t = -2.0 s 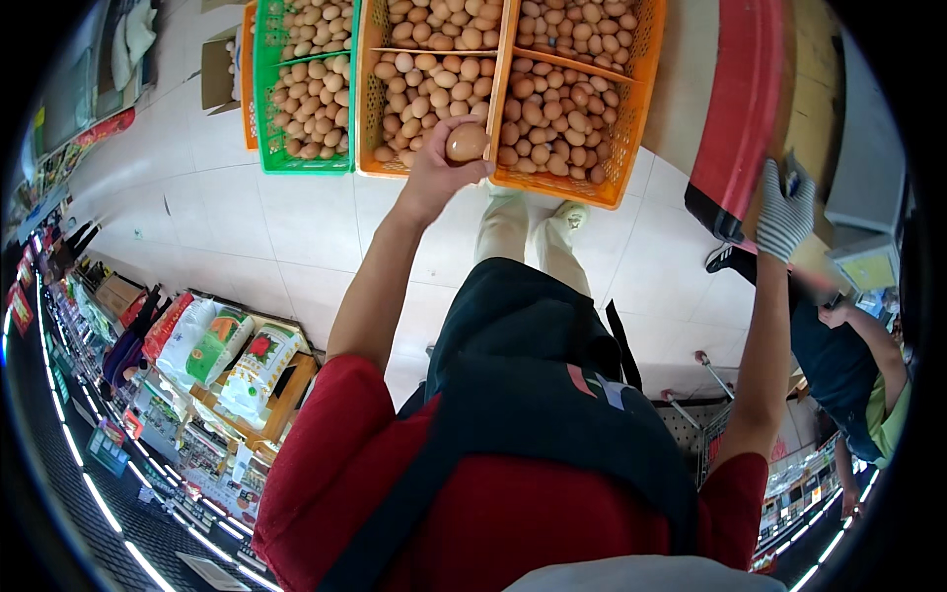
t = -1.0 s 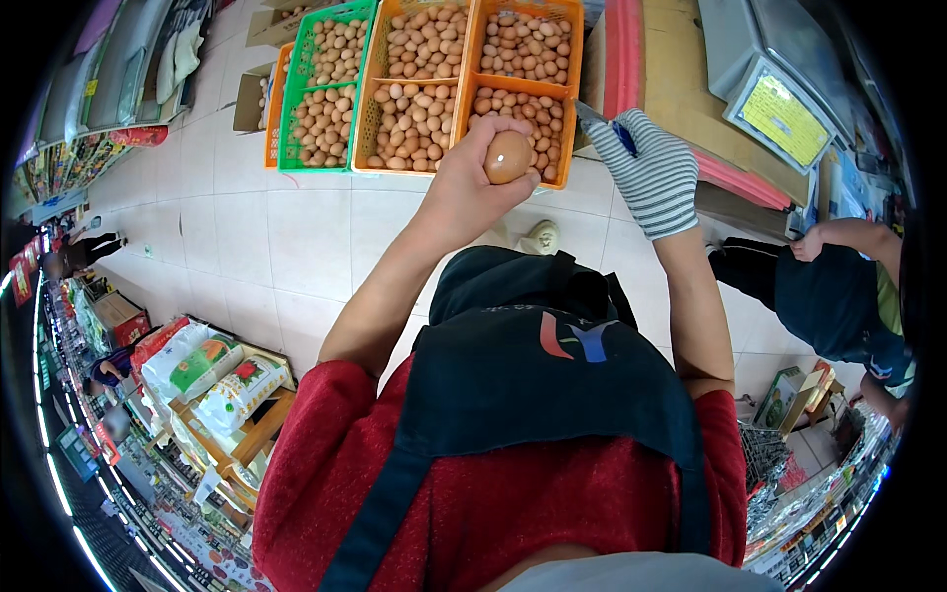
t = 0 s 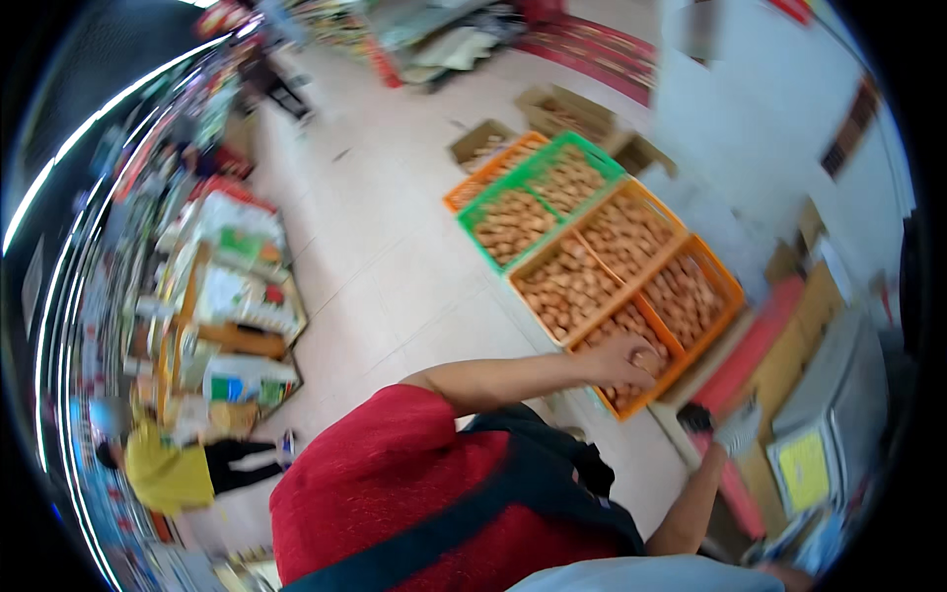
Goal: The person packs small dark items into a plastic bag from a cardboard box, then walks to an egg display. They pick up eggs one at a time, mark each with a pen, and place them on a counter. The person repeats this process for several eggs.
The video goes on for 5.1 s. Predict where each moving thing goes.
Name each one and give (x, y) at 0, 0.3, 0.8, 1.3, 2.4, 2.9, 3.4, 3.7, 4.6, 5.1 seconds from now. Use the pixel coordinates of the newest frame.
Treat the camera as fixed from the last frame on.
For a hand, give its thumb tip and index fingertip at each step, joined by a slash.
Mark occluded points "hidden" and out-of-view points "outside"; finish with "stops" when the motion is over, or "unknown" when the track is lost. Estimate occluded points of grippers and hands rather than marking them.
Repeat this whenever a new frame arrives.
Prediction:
brown egg: (644, 360) (702, 351) (777, 361) (789, 366) stops
brown egg: hidden hidden hidden hidden hidden hidden (659, 333) (784, 314) (803, 346) (803, 346)
small blue-handled knife: (744, 411) (746, 389) (739, 386) (737, 387) (746, 419) (752, 442) (750, 442) (748, 435) (755, 446) (760, 453)
left hand: (648, 379)/(655, 360) (693, 369)/(699, 350) (772, 362)/(770, 355) (784, 371)/(777, 366) (636, 330)/(630, 327) (636, 358)/(643, 351) (665, 350)/(672, 335) (781, 332)/(789, 306) (734, 335)/(739, 322) (620, 347)/(625, 339)
right hand: (746, 396)/(753, 393) (747, 390)/(745, 397) (735, 393)/(737, 400) (734, 395)/(736, 401) (744, 409)/(745, 414) (745, 440)/(750, 439) (746, 435)/(749, 434) (746, 427)/(749, 431) (751, 438)/(757, 440) (753, 447)/(758, 447)

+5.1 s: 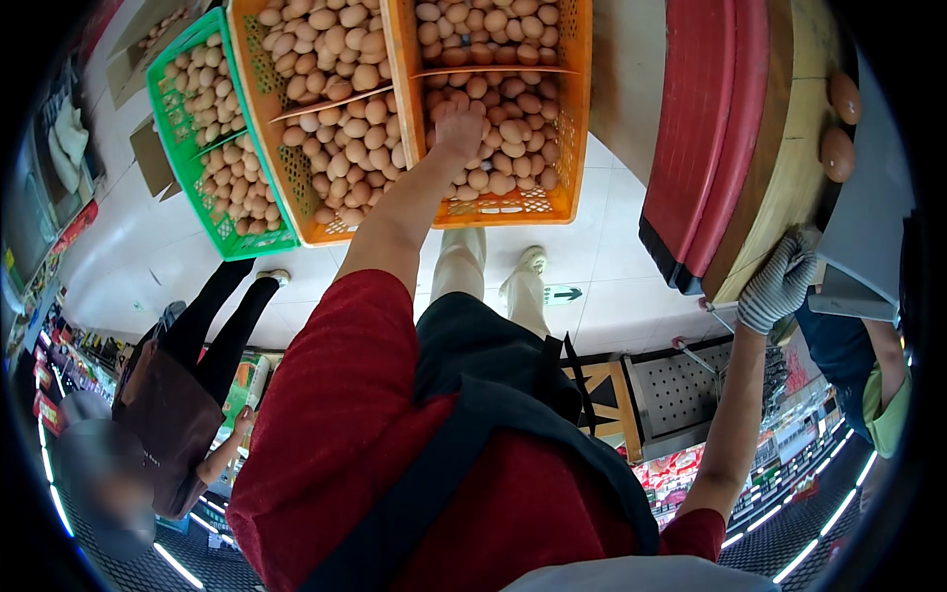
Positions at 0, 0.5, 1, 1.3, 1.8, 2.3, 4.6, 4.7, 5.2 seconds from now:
brown egg with dark spot: hidden hidden hidden hidden hidden hidden (470, 123) (470, 123) (506, 280)
small blue-handled knife: (799, 252) hidden hidden hidden hidden (792, 261) hidden hidden (787, 201)
left hand: (480, 130)/(476, 113) (527, 105)/(529, 103) (515, 105)/(519, 100) (512, 106)/(516, 100) (514, 105)/(516, 97) (519, 108)/(517, 99) (491, 144)/(483, 121) (493, 146)/(484, 125) (539, 305)/(529, 263)
right hand: (786, 239)/(792, 233) (792, 259)/(795, 254) (785, 265)/(790, 257) (781, 260)/(784, 254) (782, 259)/(787, 252) (783, 252)/(788, 243) (787, 231)/(797, 224) (785, 230)/(794, 222) (780, 204)/(787, 197)

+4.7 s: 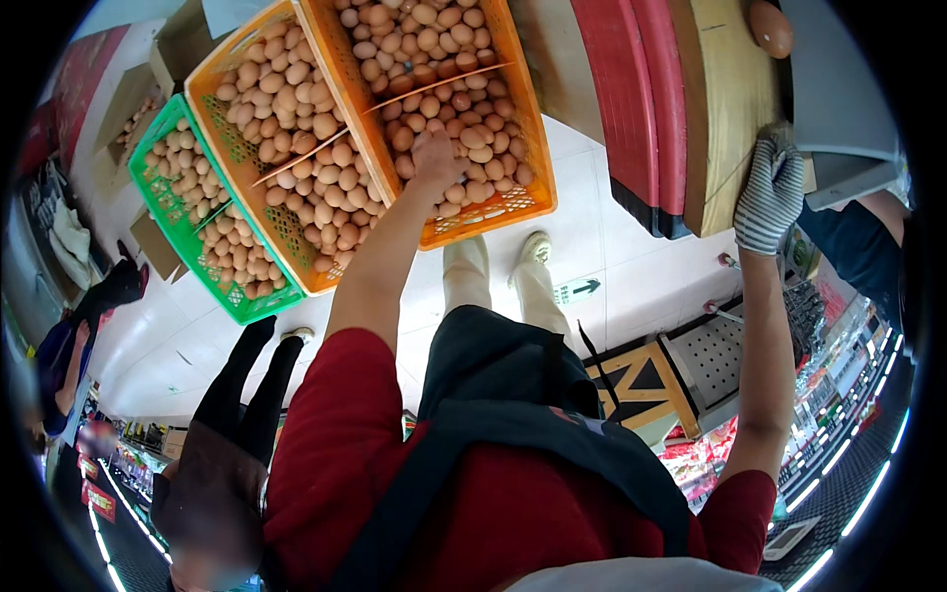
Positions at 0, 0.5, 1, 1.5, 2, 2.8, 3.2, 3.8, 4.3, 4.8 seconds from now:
brown egg with dark spot: (434, 142) (476, 273) (620, 475) (646, 487) (656, 482) (660, 469) (669, 474) (666, 467) (634, 396) (417, 321)
small blue-handled knife: hidden (750, 111) (645, 466) (670, 468) (664, 463) (691, 443) (697, 468) (672, 459) (758, 336) (705, 115)
left hand: (461, 158)/(447, 141) (518, 290)/(495, 251) (635, 469)/(651, 467) (656, 478)/(674, 481) (664, 473)/(684, 477) (666, 466)/(689, 458) (673, 471)/(699, 462) (676, 468)/(689, 454) (651, 408)/(640, 385) (412, 305)/(426, 309)
right hand: (761, 142)/(767, 132) (744, 115)/(749, 107) (628, 488)/(647, 448) (659, 489)/(676, 450) (664, 476)/(672, 447) (678, 472)/(685, 422) (692, 484)/(683, 459) (674, 473)/(669, 445) (740, 353)/(727, 337) (681, 126)/(702, 113)

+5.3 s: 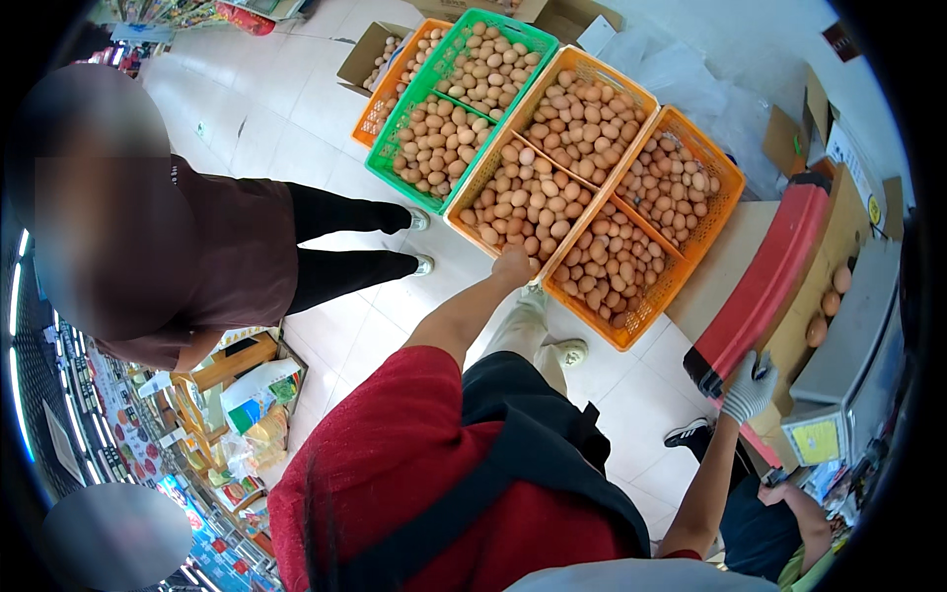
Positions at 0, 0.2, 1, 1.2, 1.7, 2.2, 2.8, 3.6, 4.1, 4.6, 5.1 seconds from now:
brown egg: hidden hidden hidden hidden hidden (571, 259) (624, 273) (723, 268) (849, 233) (846, 242) hidden
small blue-handled knife: (759, 366) (765, 367) (760, 390) (761, 388) (757, 393) (760, 388) (759, 387) (748, 377) (744, 360) (742, 365) (751, 371)
left hand: (530, 262)/(517, 249) (530, 244)/(522, 237) (586, 245)/(590, 235) (584, 257)/(592, 249) (570, 262)/(578, 252) (567, 269)/(570, 264) (629, 290)/(630, 279) (726, 288)/(734, 269) (848, 245)/(844, 221) (855, 237)/(847, 229) (792, 155)/(788, 155)
right hand: (753, 349)/(760, 358) (756, 353)/(758, 370) (754, 368)/(753, 386) (752, 368)/(753, 386) (749, 374)/(751, 390) (751, 369)/(752, 386) (752, 367)/(752, 382) (744, 358)/(752, 370) (742, 349)/(744, 365) (740, 352)/(744, 366) (746, 353)/(752, 368)

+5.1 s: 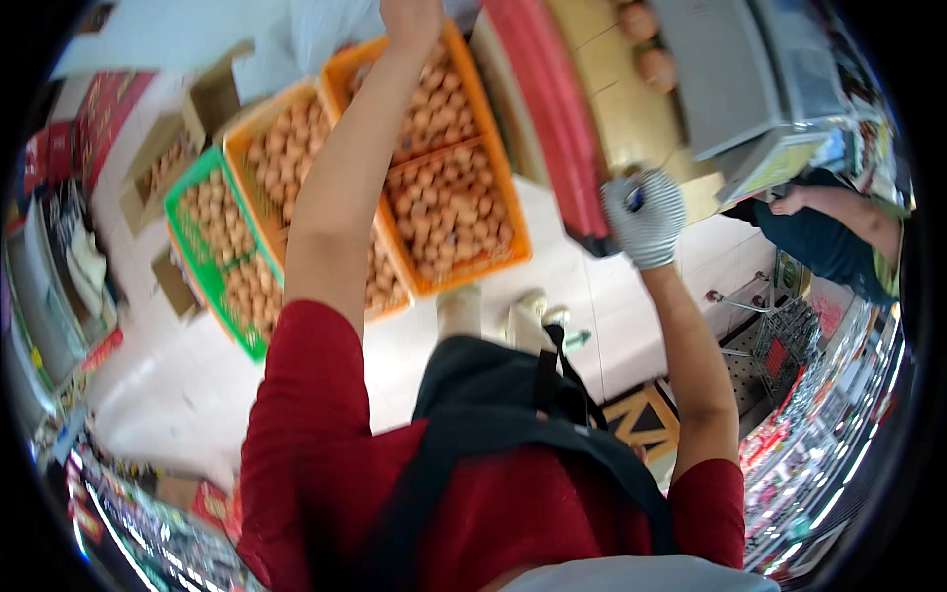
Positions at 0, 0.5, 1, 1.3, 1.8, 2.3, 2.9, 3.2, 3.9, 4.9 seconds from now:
brown egg with white smear: hidden hidden hidden (455, 174) (441, 242) (486, 346) (607, 413) (616, 415) (624, 417) (666, 423)
small blue-handled knife: (633, 194) (656, 197) (667, 214) (668, 214) (643, 189) (590, 226) (631, 417) (654, 415) (648, 432) (682, 430)
left hand: outside (443, 195)/(438, 192) (463, 176)/(462, 169) (466, 176)/(459, 165) (448, 224)/(452, 232) (511, 360)/(495, 330) (618, 424)/(619, 405) (626, 424)/(629, 407) (632, 424)/(637, 416) (674, 425)/(680, 420)
right hand: (607, 185)/(631, 189) (626, 187)/(644, 190) (641, 202)/(657, 206) (640, 203)/(656, 202) (620, 181)/(635, 186) (588, 239)/(587, 223) (623, 434)/(636, 408) (639, 439)/(650, 410) (638, 456)/(646, 416) (677, 448)/(680, 415)

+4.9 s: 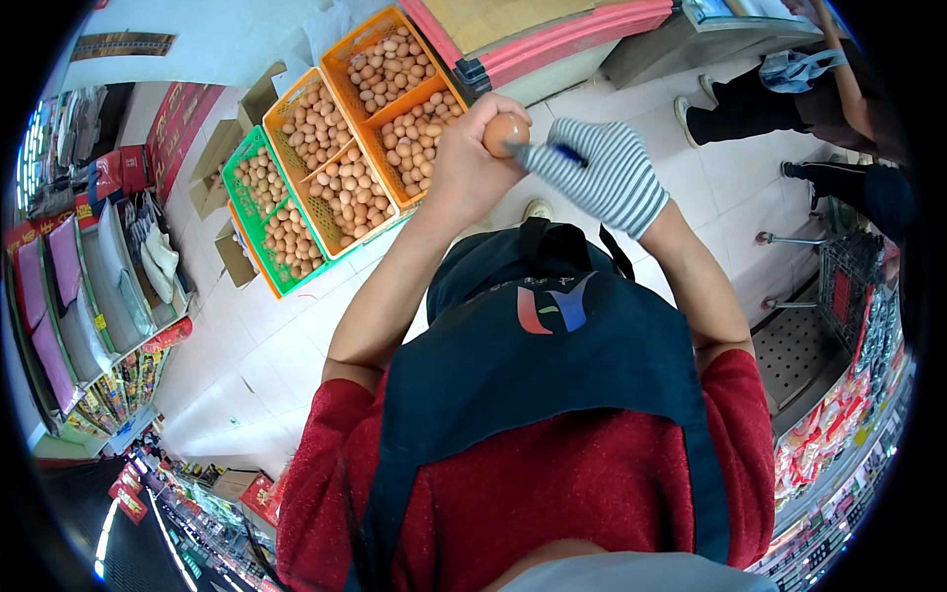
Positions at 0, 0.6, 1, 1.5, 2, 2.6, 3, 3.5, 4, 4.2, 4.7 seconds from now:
brown egg with white smear: (506, 135) (511, 129) (527, 124) (520, 137) (509, 152) (468, 161) (387, 220) (351, 197) (351, 199) hidden hidden
small blue-handled knife: (547, 149) (557, 128) (539, 99) (576, 128) (563, 144) (522, 87) (493, 9) (533, 12) (558, 9) (558, 11) (549, 15)
left hand: (542, 154)/(524, 127) (537, 145)/(531, 118) (557, 150)/(539, 118) (546, 160)/(528, 121) (536, 167)/(521, 139) (495, 161)/(477, 160) (391, 204)/(396, 218) (362, 191)/(349, 195) (353, 191)/(347, 198) (333, 158)/(324, 164) (332, 152)/(332, 157)
right hand: (527, 155)/(555, 149) (535, 144)/(574, 145) (500, 139)/(520, 85) (572, 114)/(564, 129) (536, 163)/(566, 160) (510, 101)/(517, 104) (484, 14)/(500, 12) (512, 10)/(530, 13) (547, 12)/(551, 11) (549, 14)/(551, 15) (541, 18)/(541, 16)

